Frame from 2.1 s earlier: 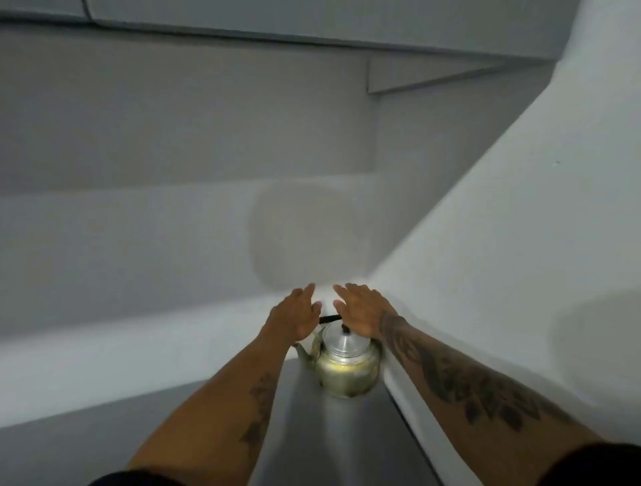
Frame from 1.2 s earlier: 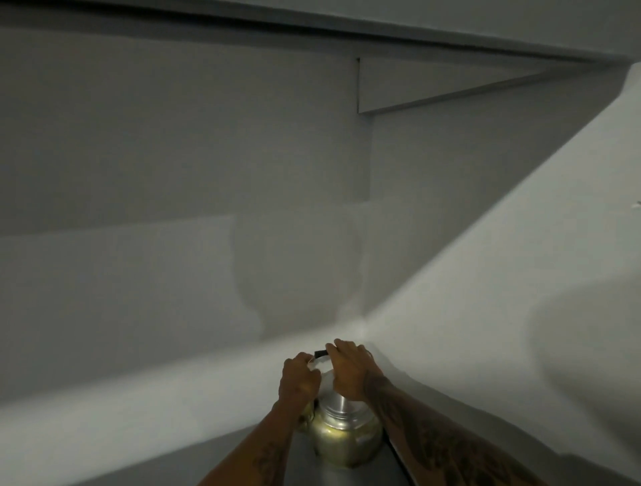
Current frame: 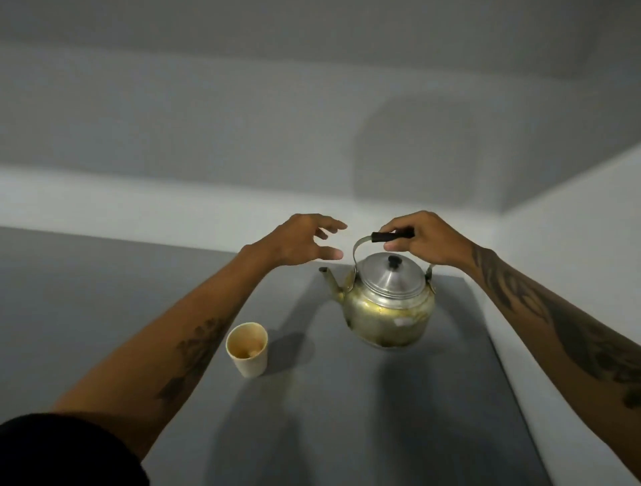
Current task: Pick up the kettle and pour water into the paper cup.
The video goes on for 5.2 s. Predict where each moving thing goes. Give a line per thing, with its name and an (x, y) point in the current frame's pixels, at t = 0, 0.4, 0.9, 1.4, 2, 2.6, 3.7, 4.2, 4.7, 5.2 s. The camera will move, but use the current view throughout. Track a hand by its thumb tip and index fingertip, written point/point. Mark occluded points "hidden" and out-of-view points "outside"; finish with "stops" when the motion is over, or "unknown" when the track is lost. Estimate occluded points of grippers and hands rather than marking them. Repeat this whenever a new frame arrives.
metal kettle with black handle: (389, 303) (344, 331) (327, 336) (333, 333) (342, 333) (347, 333) (352, 331) (354, 331) (340, 345) (359, 337)
left hand: (343, 256)/(345, 226) (250, 360)/(251, 304) (248, 373)/(248, 330) (247, 372)/(247, 329) (246, 371)/(247, 328) (247, 373)/(248, 330) (246, 372)/(248, 330) (246, 373)/(249, 331) (244, 374)/(247, 328) (336, 287)/(340, 251)
right hand: (385, 247)/(378, 237) (328, 275)/(317, 260) (292, 293)/(280, 281) (287, 290)/(275, 281) (285, 287)/(276, 279) (284, 285)/(276, 277) (283, 283)/(276, 272) (284, 282)/(277, 272) (309, 294)/(305, 286) (356, 288)/(355, 271)

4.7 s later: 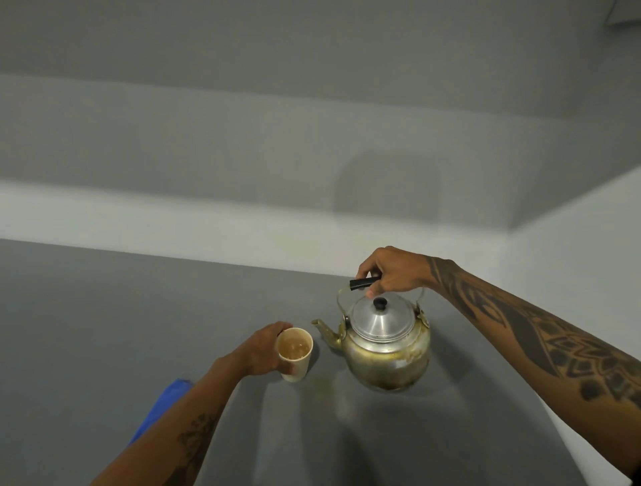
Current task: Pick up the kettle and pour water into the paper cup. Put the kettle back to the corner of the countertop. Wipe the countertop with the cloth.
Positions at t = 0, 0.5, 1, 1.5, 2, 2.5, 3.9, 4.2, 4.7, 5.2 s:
metal kettle with black handle: (386, 345) (396, 339) (440, 327) (453, 313) (452, 306) (454, 307) (470, 290) stops
folded blue cloth: (164, 408) (164, 408) (164, 408) (164, 408) (164, 408) (164, 408) (164, 408) (164, 408) (155, 460) (177, 453)
left hand: (299, 373)/(295, 332) (387, 288)/(385, 259) (457, 268)/(453, 263) (475, 260)/(470, 253) (476, 252)/(472, 247) (473, 253)/(474, 248) (351, 239)/(339, 195) (228, 315)/(211, 273) (167, 458)/(144, 421) (193, 453)/(181, 417)
right hand: (364, 294)/(358, 288) (404, 290)/(402, 275) (471, 272)/(471, 260) (486, 263)/(482, 254) (486, 258)/(486, 245) (489, 257)/(484, 250) (365, 240)/(372, 209) (222, 302)/(231, 267) (175, 414)/(190, 390) (197, 421)/(205, 405)

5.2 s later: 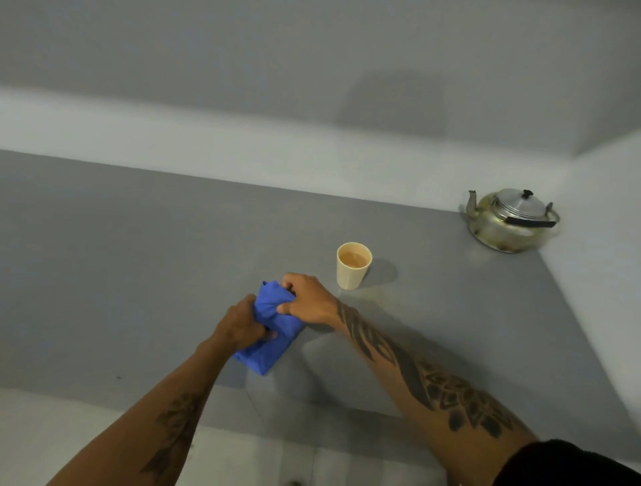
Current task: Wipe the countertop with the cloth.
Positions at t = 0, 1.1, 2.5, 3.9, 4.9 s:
folded blue cloth: (271, 330) (414, 321) (321, 322) (340, 337) (406, 315)
left hand: (275, 335)/(259, 310) (305, 304)/(302, 294) (279, 316)/(276, 299) (280, 315)/(275, 296) (362, 318)/(358, 308)
right hand: (280, 309)/(287, 298) (407, 316)/(417, 322) (318, 327)/(321, 301) (330, 343)/(336, 317) (402, 288)/(407, 280)

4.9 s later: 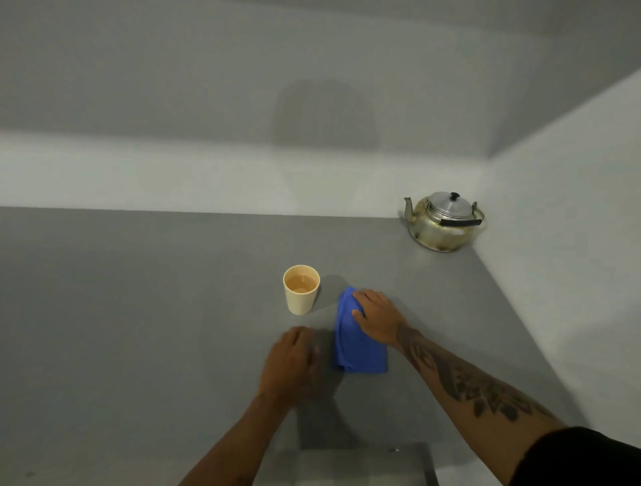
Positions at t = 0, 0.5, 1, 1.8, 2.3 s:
folded blue cloth: (360, 336) (366, 329) (365, 327) (210, 350) (202, 367)
left hand: (315, 347)/(311, 335) (365, 338)/(354, 320) (369, 341)/(332, 318) (212, 387)/(185, 371) (202, 400)/(170, 376)
right hand: (352, 307)/(358, 295) (361, 307)/(362, 289) (363, 301)/(364, 294) (214, 310)/(203, 299) (205, 319)/(198, 313)

